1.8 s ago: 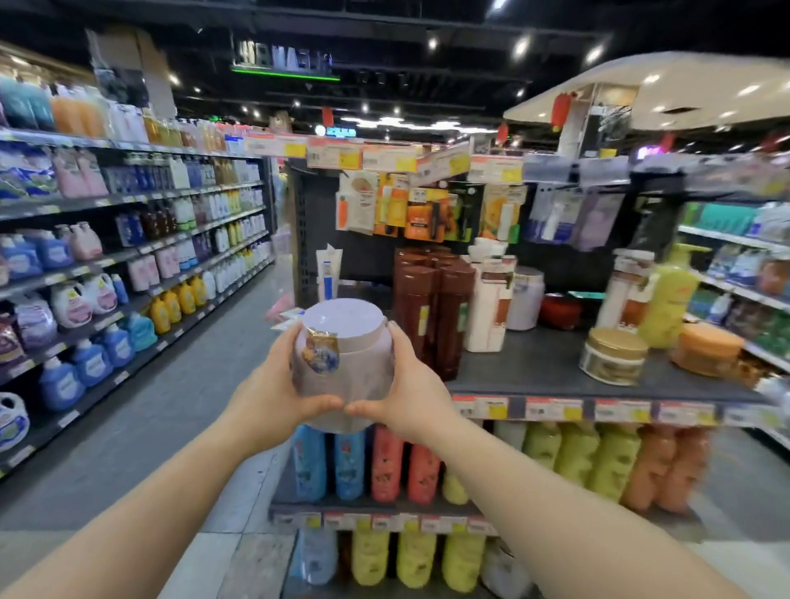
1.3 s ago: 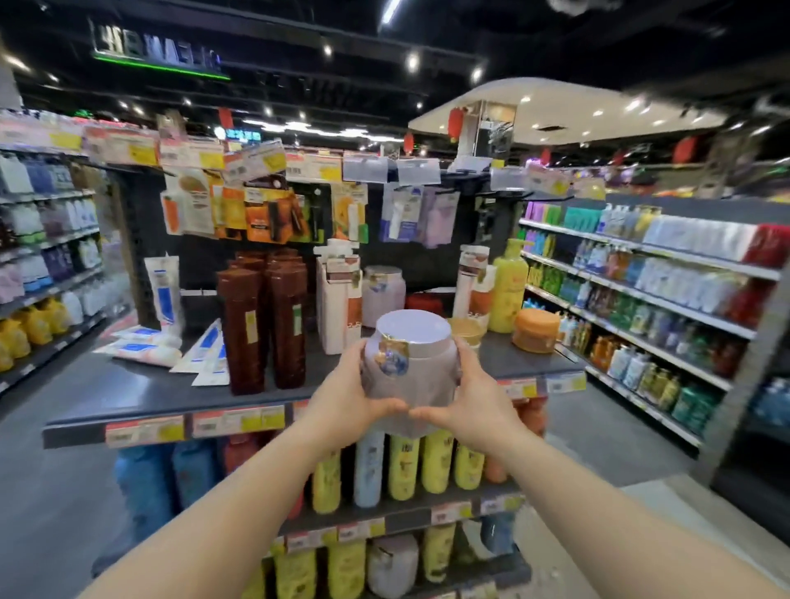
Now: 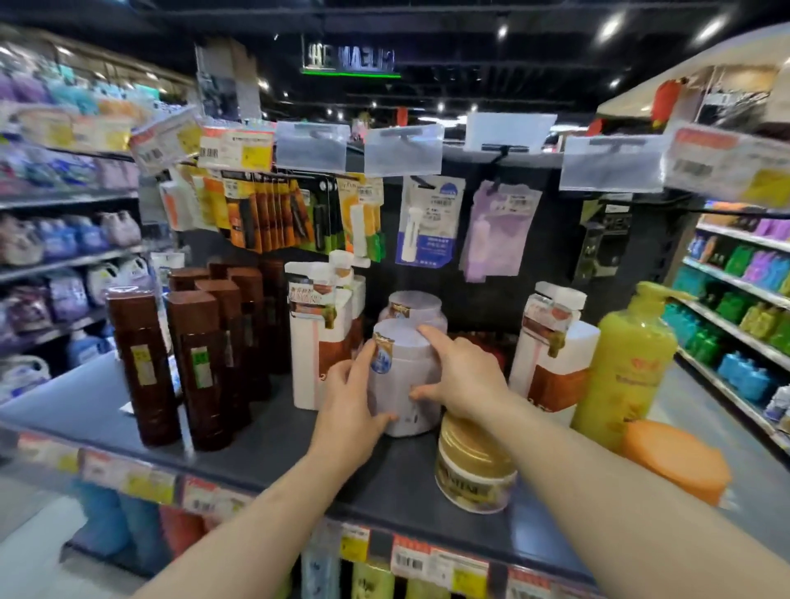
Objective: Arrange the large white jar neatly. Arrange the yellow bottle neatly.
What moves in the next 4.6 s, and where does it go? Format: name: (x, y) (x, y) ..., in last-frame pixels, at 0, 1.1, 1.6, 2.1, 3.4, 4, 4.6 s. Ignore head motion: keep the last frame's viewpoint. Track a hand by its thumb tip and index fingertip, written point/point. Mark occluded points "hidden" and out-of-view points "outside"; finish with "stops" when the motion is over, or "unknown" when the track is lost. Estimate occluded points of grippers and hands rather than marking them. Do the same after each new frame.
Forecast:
gold-lidded Pantene jar: (475, 462) (482, 458) (577, 483) (583, 480) stops
white and brown pump bottle: (552, 356) (552, 356) (552, 356) (552, 356) (378, 395) (306, 371) (308, 367)
left hand: (397, 415)/(365, 336) (501, 480)/(473, 389) (604, 519)/(563, 416) (562, 408)/(525, 358) (407, 441)/(349, 386) (318, 414)/(256, 359) (314, 405)/(253, 353)
right hand: (409, 385)/(421, 316) (497, 424)/(508, 393) (580, 455)/(582, 427) (579, 407)/(585, 377) (354, 411)/(388, 349) (282, 387)/(322, 324) (278, 382)/(316, 316)

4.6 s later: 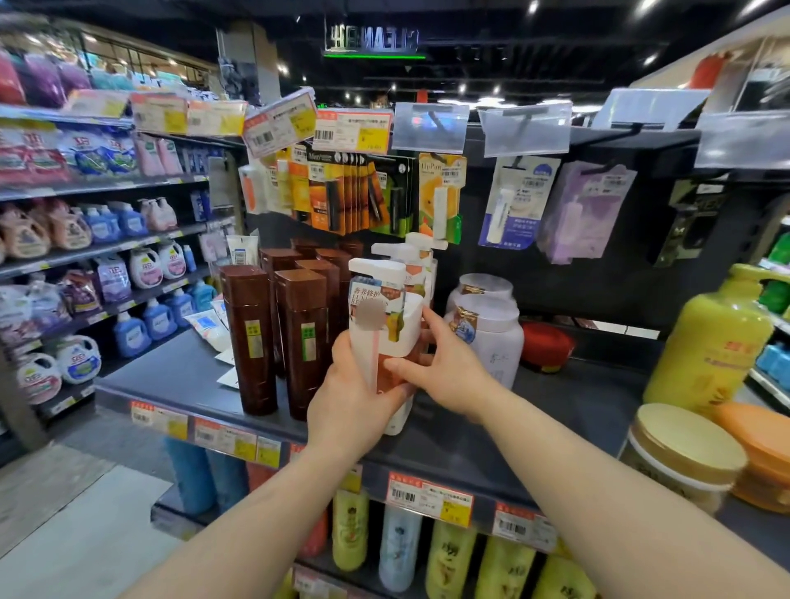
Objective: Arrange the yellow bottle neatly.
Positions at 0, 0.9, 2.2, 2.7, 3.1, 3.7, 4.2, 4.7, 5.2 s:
left hand: (416, 379)/(352, 330) (442, 397)/(381, 353) (511, 578)/(469, 470) outside/(431, 570) outside outside outside outside outside
right hand: (385, 356)/(413, 295) (452, 407)/(470, 349) (550, 584)/(576, 508) outside outside outside outside/(438, 598) outside outside

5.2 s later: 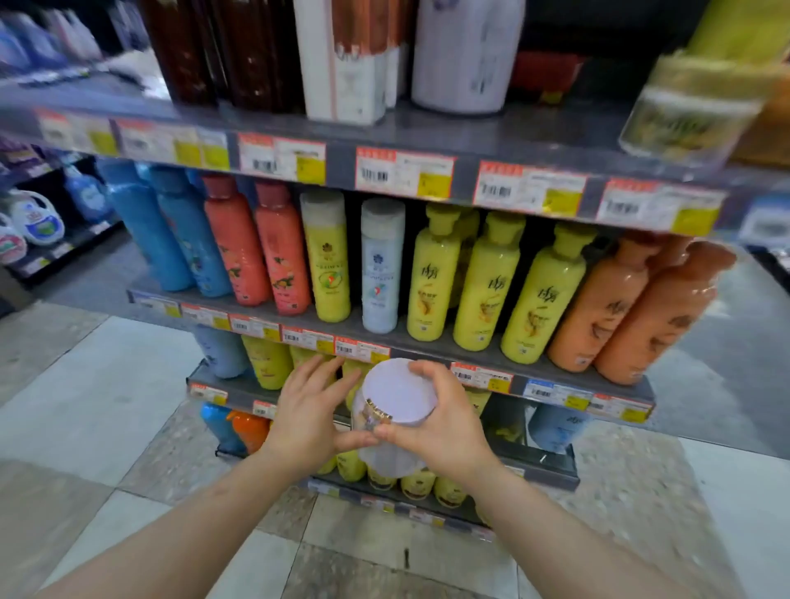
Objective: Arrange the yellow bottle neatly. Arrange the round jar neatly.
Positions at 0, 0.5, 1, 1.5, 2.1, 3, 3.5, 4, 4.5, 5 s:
large lavender-white jar: (465, 52) (465, 52) (465, 52) (465, 52) (465, 52) (463, 30) (481, 10) outside stops
large lavender-white jar: (395, 416) (363, 253) outside (470, 48) (470, 57) (475, 56) (474, 60) (456, 48) stops
yellow pump bottle: (741, 27) (741, 27) (741, 27) (741, 27) (741, 27) (741, 27) (741, 27) (741, 27) (753, 20) outside
left hand: (382, 425)/(356, 382) (337, 283)/(329, 186) outside (478, 46)/outside (504, 50)/outside (513, 28)/outside (520, 22)/outside outside (772, 21)/outside outside
right hand: (377, 428)/(409, 363) (314, 242)/(400, 127) outside outside outside (496, 41)/outside (508, 28)/outside outside (780, 13)/outside outside

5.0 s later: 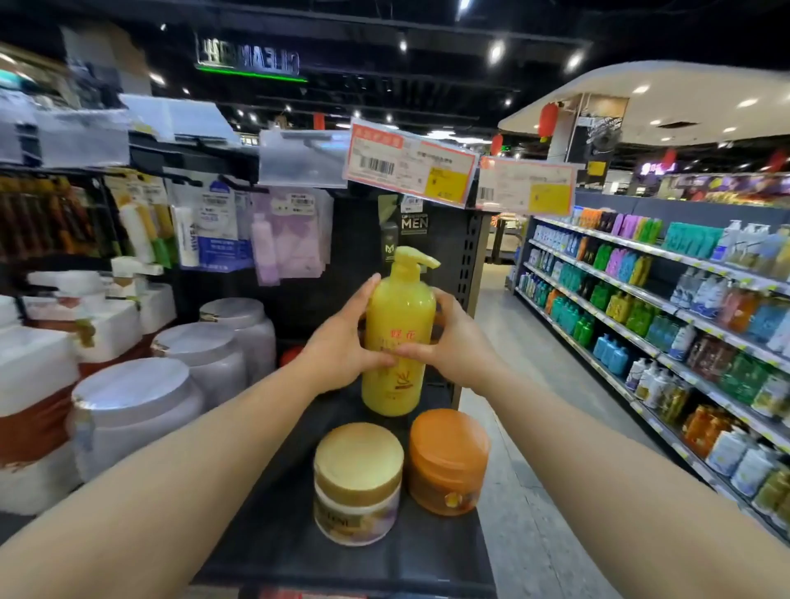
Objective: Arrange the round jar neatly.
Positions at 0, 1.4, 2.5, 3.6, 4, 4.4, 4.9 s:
yellow pump bottle: (397, 336) outside outside outside outside outside outside
left hand: (397, 361)/(378, 272) outside outside outside outside outside outside
right hand: (393, 346)/(425, 288) outside outside outside outside outside outside

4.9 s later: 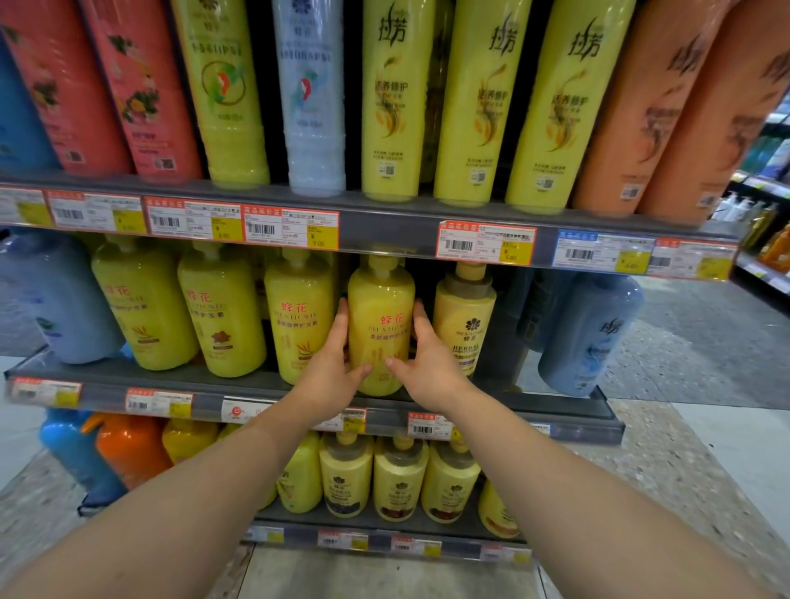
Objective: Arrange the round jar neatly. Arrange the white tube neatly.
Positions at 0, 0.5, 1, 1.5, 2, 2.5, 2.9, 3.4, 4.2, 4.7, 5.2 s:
yellow pump bottle: (380, 326) (379, 316) (362, 205) (362, 205) (362, 205) hidden hidden hidden hidden hidden hidden
left hand: (373, 362)/(343, 292) (371, 368)/(349, 296) (341, 281)/(332, 210) unknown
right hand: (385, 356)/(415, 295) (380, 358)/(418, 301) (351, 285)/(404, 218) unknown

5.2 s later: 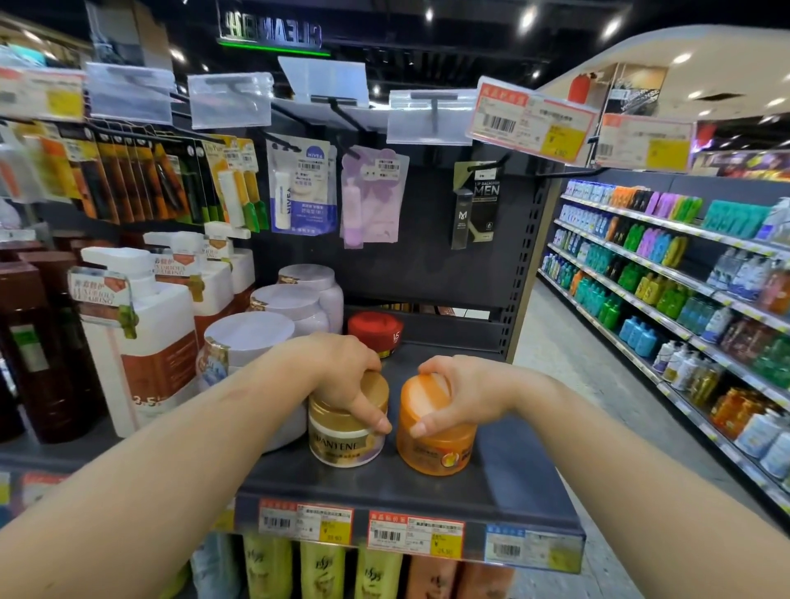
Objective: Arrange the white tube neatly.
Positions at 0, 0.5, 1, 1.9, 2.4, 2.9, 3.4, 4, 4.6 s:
red round jar: (374, 333) (374, 333) (374, 333) (396, 340) (481, 382) (526, 440) (519, 442) (516, 444) (515, 456)
left hand: (393, 428)/(382, 367) (432, 406)/(433, 352) (415, 374)/(408, 331) (419, 382)/(388, 307) (428, 395)/(396, 320) (427, 392)/(398, 323) (430, 393)/(398, 324) (421, 386)/(393, 319) (377, 437)/(392, 352)
right hand: (412, 430)/(416, 362) (417, 362)/(416, 320) (401, 345)/(399, 311) (405, 364)/(399, 327) (497, 415)/(484, 375) (537, 478)/(521, 433) (511, 472)/(517, 384) (505, 431)/(500, 387) (422, 416)/(425, 359)

